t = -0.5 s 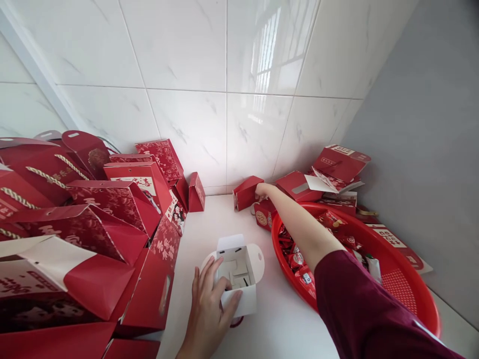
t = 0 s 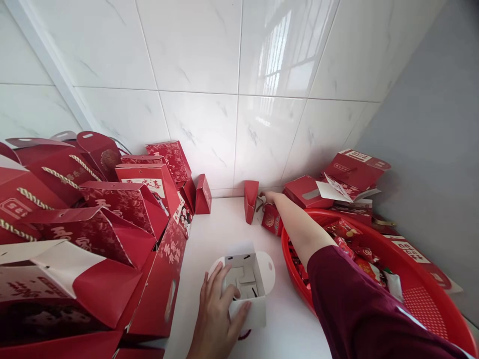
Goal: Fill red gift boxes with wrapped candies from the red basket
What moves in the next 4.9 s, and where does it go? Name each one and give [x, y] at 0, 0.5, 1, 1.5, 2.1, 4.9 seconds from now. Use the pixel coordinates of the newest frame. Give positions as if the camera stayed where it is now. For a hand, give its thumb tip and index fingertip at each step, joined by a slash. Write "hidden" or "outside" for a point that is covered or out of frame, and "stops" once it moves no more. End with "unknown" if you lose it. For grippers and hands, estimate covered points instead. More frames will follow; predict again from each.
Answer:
small red gift box with white interior and cord handle: [244, 286] [244, 285] [250, 305] stops
thin tan strip: hidden hidden [275, 252] outside outside hidden
left hand: [241, 302]/[238, 299] [242, 300]/[239, 297] [239, 298]/[243, 288] outside outside unknown

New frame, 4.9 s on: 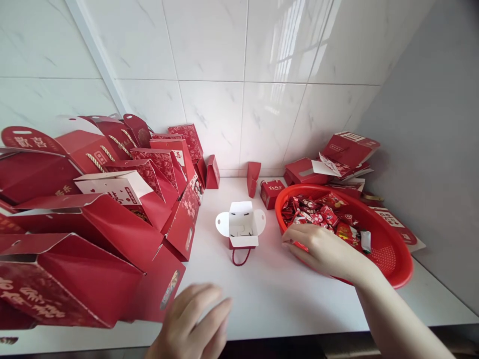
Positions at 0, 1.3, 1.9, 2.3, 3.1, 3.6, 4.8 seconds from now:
small red gift box with white interior and cord handle: [242, 227] [250, 237] [253, 239] [251, 234] stops
red wrapped candy: hidden hidden hidden hidden [247, 234] [236, 227] [236, 227]
right hand: [289, 242]/[290, 248] [256, 248]/[243, 219] [327, 217]/[322, 202] [329, 207]/[318, 195] [266, 238]/[249, 224] [310, 207]/[301, 207] [302, 192]/[302, 193]

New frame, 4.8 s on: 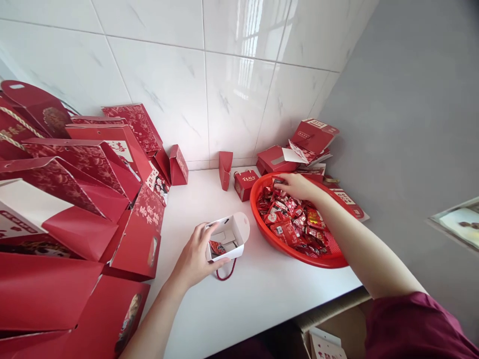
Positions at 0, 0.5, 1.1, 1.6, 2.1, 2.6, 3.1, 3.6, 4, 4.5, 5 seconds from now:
small red gift box with white interior and cord handle: [225, 240] [225, 239] [222, 240] [214, 232] [213, 231] [208, 234] stops
red wrapped candy: [278, 182] [300, 190] [221, 234] [213, 233] [213, 233] [213, 233] [213, 233] [213, 233] [213, 233] [213, 233] hidden
left hand: [225, 256]/[218, 223] [225, 254]/[218, 221] [225, 257]/[216, 220] [180, 228]/[183, 214] [183, 231]/[192, 217] [197, 230]/[194, 222] [196, 231]/[196, 230] [196, 232]/[195, 230] [199, 234]/[198, 228] [199, 234]/[197, 225] [187, 241]/[193, 219]
right hand: [274, 185]/[275, 185] [297, 193]/[298, 196] [239, 237]/[220, 234] [238, 222]/[234, 206] [228, 235]/[222, 217] [276, 229]/[267, 229] [295, 224]/[295, 209] [300, 204]/[295, 204] [262, 219]/[248, 209] [226, 237]/[228, 207] [223, 236]/[234, 208]

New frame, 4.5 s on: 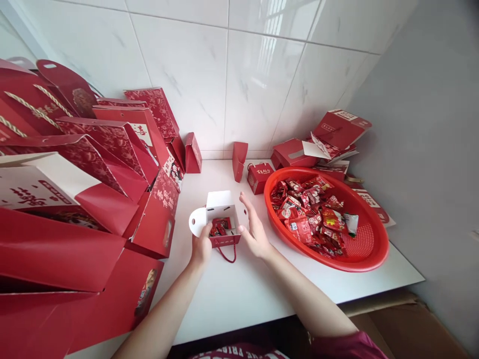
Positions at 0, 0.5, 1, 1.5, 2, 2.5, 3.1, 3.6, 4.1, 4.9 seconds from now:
small red gift box with white interior and cord handle: [222, 225] [223, 224] [224, 224] [224, 225] [226, 225] [228, 225] [225, 223] [226, 223] [222, 211] [213, 166]
left hand: [211, 220]/[209, 211] [201, 225]/[206, 205] [210, 225]/[204, 205] [209, 222]/[210, 213] [212, 223]/[210, 213] [213, 224]/[213, 214] [229, 228]/[215, 203] [219, 223]/[224, 207] [236, 220]/[231, 203] [225, 167]/[220, 157]
right hand: [239, 225]/[243, 196] [236, 225]/[247, 198] [238, 222]/[234, 204] [238, 222]/[231, 207] [243, 218]/[241, 202] [245, 220]/[236, 205] [236, 224]/[229, 215] [236, 225]/[230, 210] [244, 218]/[236, 214] [241, 216]/[235, 216]

